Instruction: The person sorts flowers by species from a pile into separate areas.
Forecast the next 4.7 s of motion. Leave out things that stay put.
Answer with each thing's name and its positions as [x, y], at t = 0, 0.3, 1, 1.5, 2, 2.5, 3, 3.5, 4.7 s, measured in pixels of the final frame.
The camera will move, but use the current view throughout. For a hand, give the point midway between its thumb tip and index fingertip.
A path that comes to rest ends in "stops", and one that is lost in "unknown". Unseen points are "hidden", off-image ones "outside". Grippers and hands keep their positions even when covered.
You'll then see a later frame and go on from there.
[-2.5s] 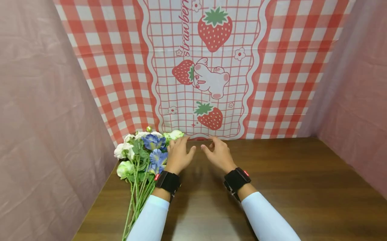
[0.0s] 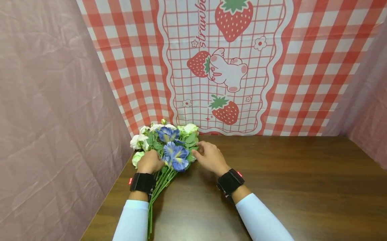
blue iris stem: [167, 137] [167, 131] [168, 107] [186, 100] [209, 103] [215, 106] [217, 106] [208, 110] [232, 94]
left hand: [162, 164] [164, 161] [174, 142] [192, 135] [213, 138] [221, 141] [219, 138] [220, 137] [230, 141]
right hand: [197, 147] [194, 151] [187, 152] [192, 146] [213, 140] [222, 144] [221, 144] [220, 143] [249, 136]

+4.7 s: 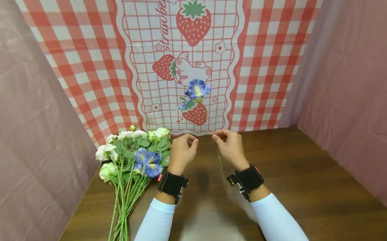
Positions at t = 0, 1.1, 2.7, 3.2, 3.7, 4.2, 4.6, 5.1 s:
blue iris stem: [198, 96] [267, 100] [293, 134] stops
left hand: [200, 140] [141, 161] [138, 193] [137, 193] [137, 195] [134, 191] [123, 180] [118, 183]
right hand: [217, 134] [283, 131] [319, 158] [304, 146] [252, 133] [220, 143] [206, 153] [203, 157]

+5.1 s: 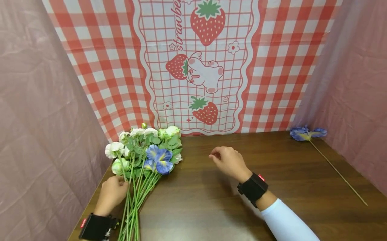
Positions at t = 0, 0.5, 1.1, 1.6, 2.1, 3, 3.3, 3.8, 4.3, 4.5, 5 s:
white rose sprig with bare stem: [119, 153] [118, 146] [135, 127] [168, 122] [201, 132] [189, 124] [189, 125] [191, 124] [215, 107] [229, 105] [243, 113]
left hand: [130, 178] [133, 178] [152, 169] [178, 169] [198, 175] [207, 182] [208, 183] [210, 181] [211, 183] [208, 182] [205, 180]
right hand: [213, 156] [213, 157] [211, 157] [205, 156] [202, 157] [206, 159] [206, 160] [207, 158] [227, 141] [240, 135] [260, 138]

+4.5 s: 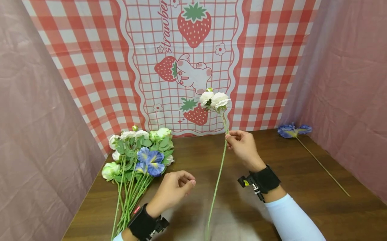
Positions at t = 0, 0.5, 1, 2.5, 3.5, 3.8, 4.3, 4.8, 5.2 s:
white rose sprig with bare stem: [217, 105] [231, 112] [237, 123] [246, 135] stops
white rose sprig with leaves: [126, 144] [126, 144] [126, 144] [126, 144] [126, 144] [126, 144] [125, 143] [121, 140] [121, 136]
left hand: [199, 182] [196, 179] [169, 165] [128, 177] [129, 180] [129, 180] [127, 175] [126, 169] [127, 165]
right hand: [229, 135] [248, 136] [257, 143] [270, 154] [273, 149] [273, 143] [264, 137] [261, 138] [258, 138]

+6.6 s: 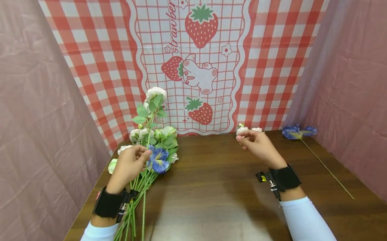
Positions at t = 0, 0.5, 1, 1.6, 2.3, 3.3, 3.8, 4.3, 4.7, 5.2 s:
white rose sprig with leaves: [152, 110] [175, 111] [194, 121] [198, 129] [199, 125] [192, 120] [190, 118] [200, 120] [201, 119] [211, 110]
left hand: [155, 152] [174, 159] [195, 169] [209, 181] [217, 188] [216, 191] [214, 191] [214, 190] [215, 189] [214, 186]
right hand: [240, 137] [222, 145] [208, 155] [201, 162] [205, 157] [203, 158] [202, 159] [203, 162] [203, 161] [215, 148]

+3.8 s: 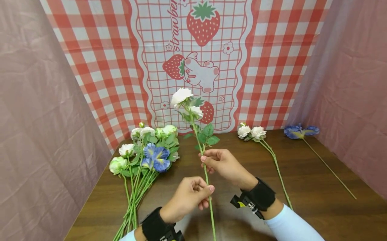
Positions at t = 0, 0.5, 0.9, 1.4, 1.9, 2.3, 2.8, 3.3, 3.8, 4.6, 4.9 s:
white rose sprig with leaves: [192, 116] [202, 119] [202, 118] [213, 109] [243, 103] [253, 110] [259, 114] [266, 113] [265, 120] [265, 126] [267, 128]
left hand: [216, 190] [215, 190] [217, 189] [215, 185] [199, 171] [166, 163] [141, 169] [140, 172] stops
right hand: [204, 158] [204, 161] [205, 160] [216, 147] [242, 138] [253, 141] [259, 144] [267, 145] [272, 152] [274, 160] [273, 162]

